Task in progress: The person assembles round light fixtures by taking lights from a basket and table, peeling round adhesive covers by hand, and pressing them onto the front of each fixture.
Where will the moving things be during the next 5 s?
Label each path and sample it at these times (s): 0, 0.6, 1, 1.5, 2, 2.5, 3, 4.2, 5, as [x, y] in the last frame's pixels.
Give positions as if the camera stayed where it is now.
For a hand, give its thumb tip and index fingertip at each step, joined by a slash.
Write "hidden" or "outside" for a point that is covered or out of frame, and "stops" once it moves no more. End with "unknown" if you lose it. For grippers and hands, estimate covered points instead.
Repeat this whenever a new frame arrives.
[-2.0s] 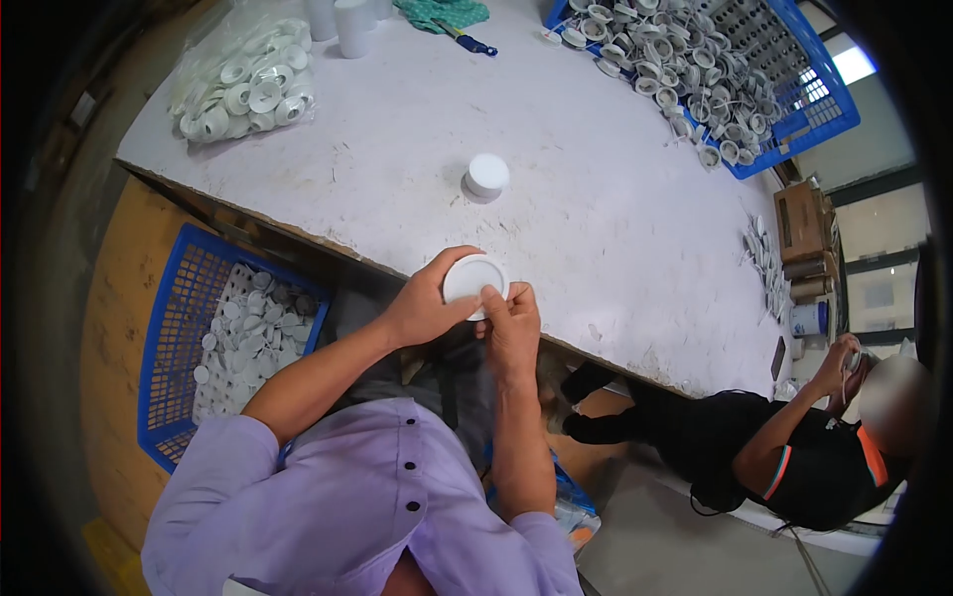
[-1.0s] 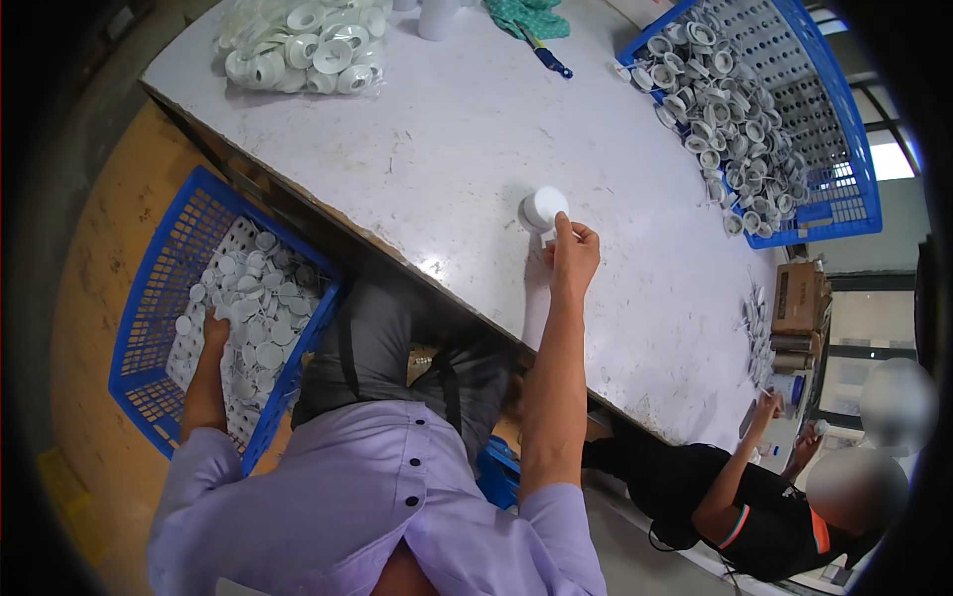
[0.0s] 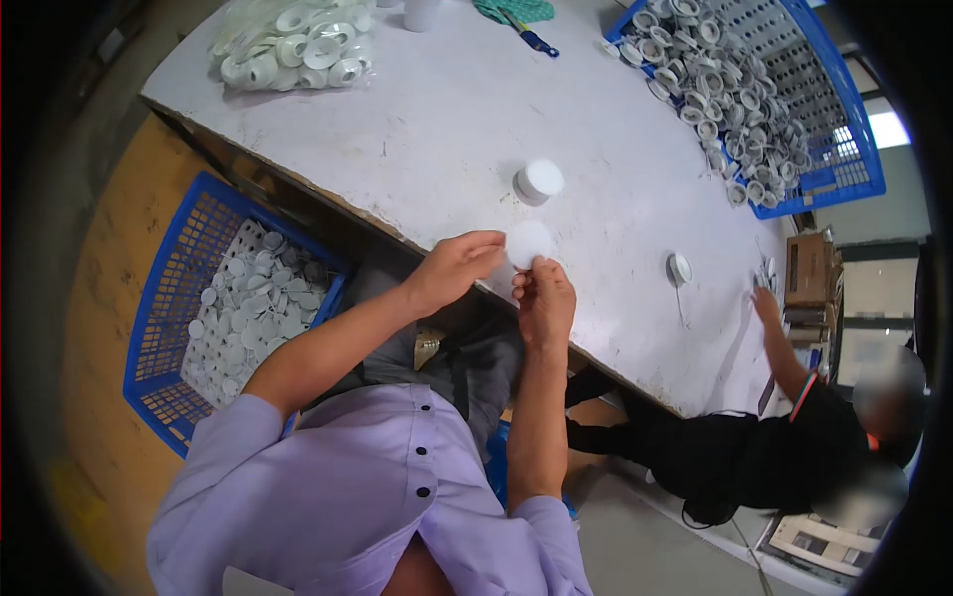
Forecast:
round white light fixture: [679, 270] [679, 270] [680, 271] [607, 279] [598, 298] [575, 309] [562, 308] [531, 298] [232, 312]
translucent round cover: [529, 244] [632, 296] [658, 304] [577, 334] [621, 340] [587, 323] [568, 312] [536, 299] [232, 312]
left hand: [500, 254]/[509, 252] [558, 289]/[553, 296] [578, 303]/[576, 298] [610, 306]/[602, 256] [596, 330]/[606, 275] [575, 347]/[587, 286] [565, 329]/[573, 286] [537, 311]/[542, 273] [231, 312]/[228, 303]
right hand: [541, 259]/[530, 262] [638, 303]/[634, 303] [668, 309]/[665, 309] [584, 345]/[580, 345] [628, 344]/[621, 342] [598, 329]/[596, 330] [577, 321]/[583, 326] [547, 304]/[552, 315] [556, 180]/[557, 193]

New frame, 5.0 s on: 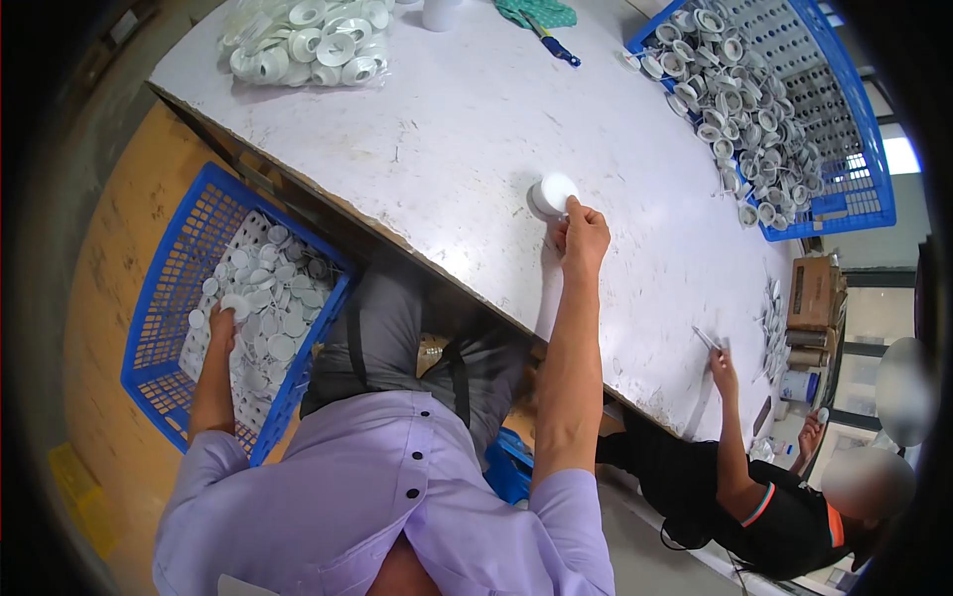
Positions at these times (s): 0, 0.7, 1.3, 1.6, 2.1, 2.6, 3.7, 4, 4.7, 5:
round white light fixture: hidden [687, 254] [687, 254] [694, 257] [647, 260] [645, 259] [554, 334] [547, 333] [529, 320] [510, 308]
translucent round cover: [558, 192] [556, 241] [567, 294] [655, 278] [621, 333] [619, 377] [547, 328] [541, 330] [525, 318] [508, 307]
left hand: [233, 309]/[229, 298] [421, 291]/[425, 287] [551, 299]/[546, 309] [554, 298]/[560, 298] [614, 287]/[596, 243] [645, 278]/[635, 230] [548, 342]/[557, 305] [540, 340]/[552, 305] [523, 307]/[536, 294] [514, 315]/[523, 283]
right hand: [572, 198]/[572, 211] [568, 248]/[563, 252] [585, 295]/[574, 298] [669, 283]/[667, 281] [624, 355]/[629, 343] [621, 388]/[630, 376] [558, 337]/[564, 326] [553, 335]/[558, 327] [544, 321]/[544, 321] [529, 306]/[529, 306]

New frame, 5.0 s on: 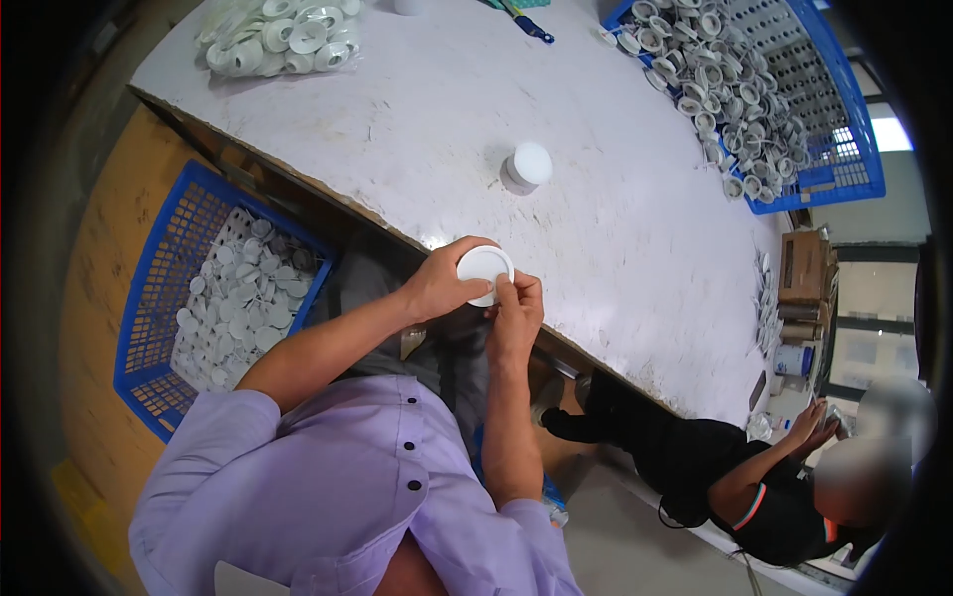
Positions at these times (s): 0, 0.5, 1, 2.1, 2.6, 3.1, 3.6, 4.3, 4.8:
round white light fixture: [484, 274] [372, 241] hidden hidden hidden hidden hidden hidden hidden
round white light fixture: hidden hidden hidden hidden [677, 257] [677, 257] [677, 257] [628, 291] [584, 289]
translucent round cover: [484, 276] [377, 246] hidden hidden hidden hidden hidden hidden hidden
translucent round cover: hidden hidden [530, 161] [493, 269] [511, 278] [599, 324] [627, 380] [612, 349] [604, 339]
left hand: [489, 283]/[498, 250] [373, 225]/[383, 217] [213, 300]/[201, 292] [488, 270]/[491, 278] [494, 277]/[495, 277] [580, 320]/[595, 310] [635, 326]/[640, 308] [618, 313]/[631, 262] [579, 319]/[581, 265]
right hand: [505, 274]/[506, 275] [424, 231]/[432, 229] [544, 168]/[546, 182] [509, 276]/[501, 283] [530, 286]/[518, 287] [603, 335]/[594, 333] [632, 387]/[623, 384] [618, 357]/[611, 356] [609, 351]/[605, 344]

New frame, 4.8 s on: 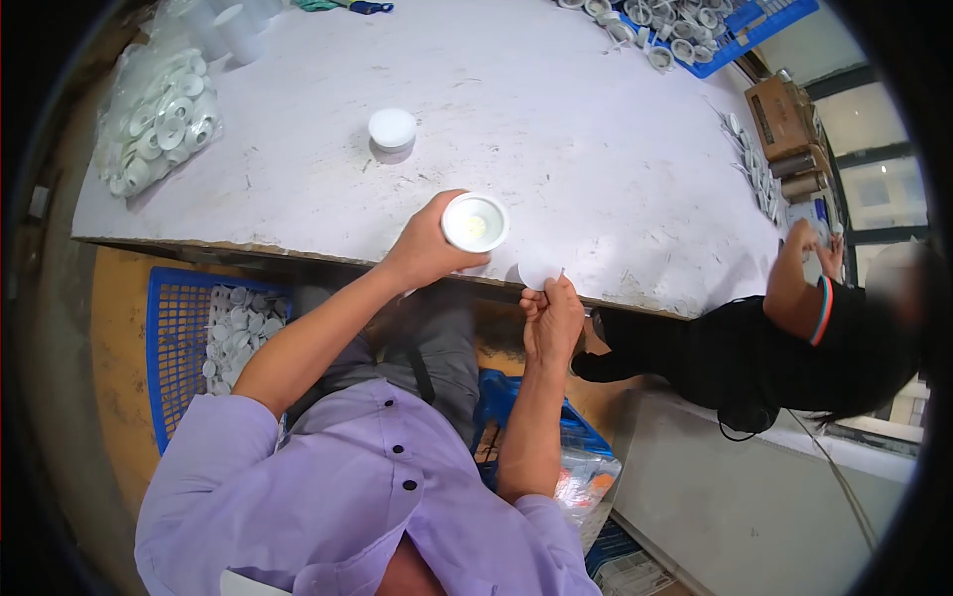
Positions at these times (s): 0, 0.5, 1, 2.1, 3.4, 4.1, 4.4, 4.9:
round white light fixture: [475, 223] [375, 262] [365, 267] [342, 277] hidden hidden hidden hidden
translucent round cover: [541, 267] [446, 254] [402, 265] [349, 278] hidden hidden hidden hidden
translucent round cover: hidden hidden hidden hidden [373, 205] [394, 246] [405, 256] [403, 254]
left hand: [483, 258]/[469, 200] [387, 299]/[373, 233] [380, 298]/[370, 235] [345, 276]/[341, 247] [324, 246]/[330, 239] [378, 253]/[390, 255] [374, 263]/[384, 244] [389, 255]/[394, 256]
right hand: [551, 278]/[545, 272] [463, 258]/[458, 259] [413, 261]/[413, 260] [369, 268]/[382, 269] [388, 206]/[385, 215] [411, 244]/[404, 248] [422, 245]/[414, 247] [422, 252]/[410, 247]

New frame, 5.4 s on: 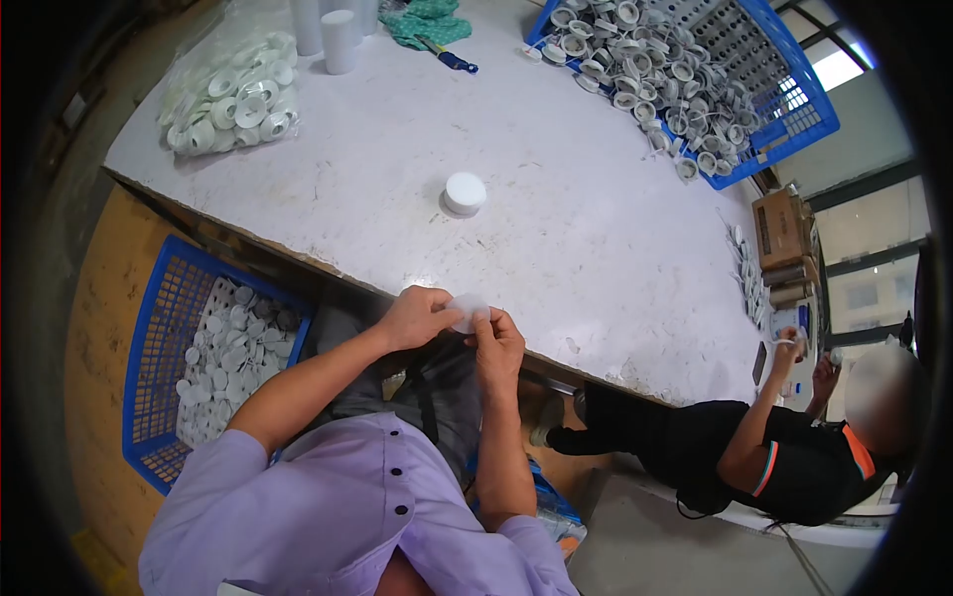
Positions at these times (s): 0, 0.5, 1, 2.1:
round white light fixture: hidden hidden [677, 295] [575, 273]
translucent round cover: [468, 313] [514, 328] [583, 355] [582, 339]
left hand: [458, 314]/[453, 318] [478, 324]/[485, 316] [584, 314]/[582, 302] [562, 293]/[563, 248]
right hand: [479, 312]/[474, 311] [531, 332]/[523, 326] [594, 361]/[585, 356] [593, 344]/[586, 343]

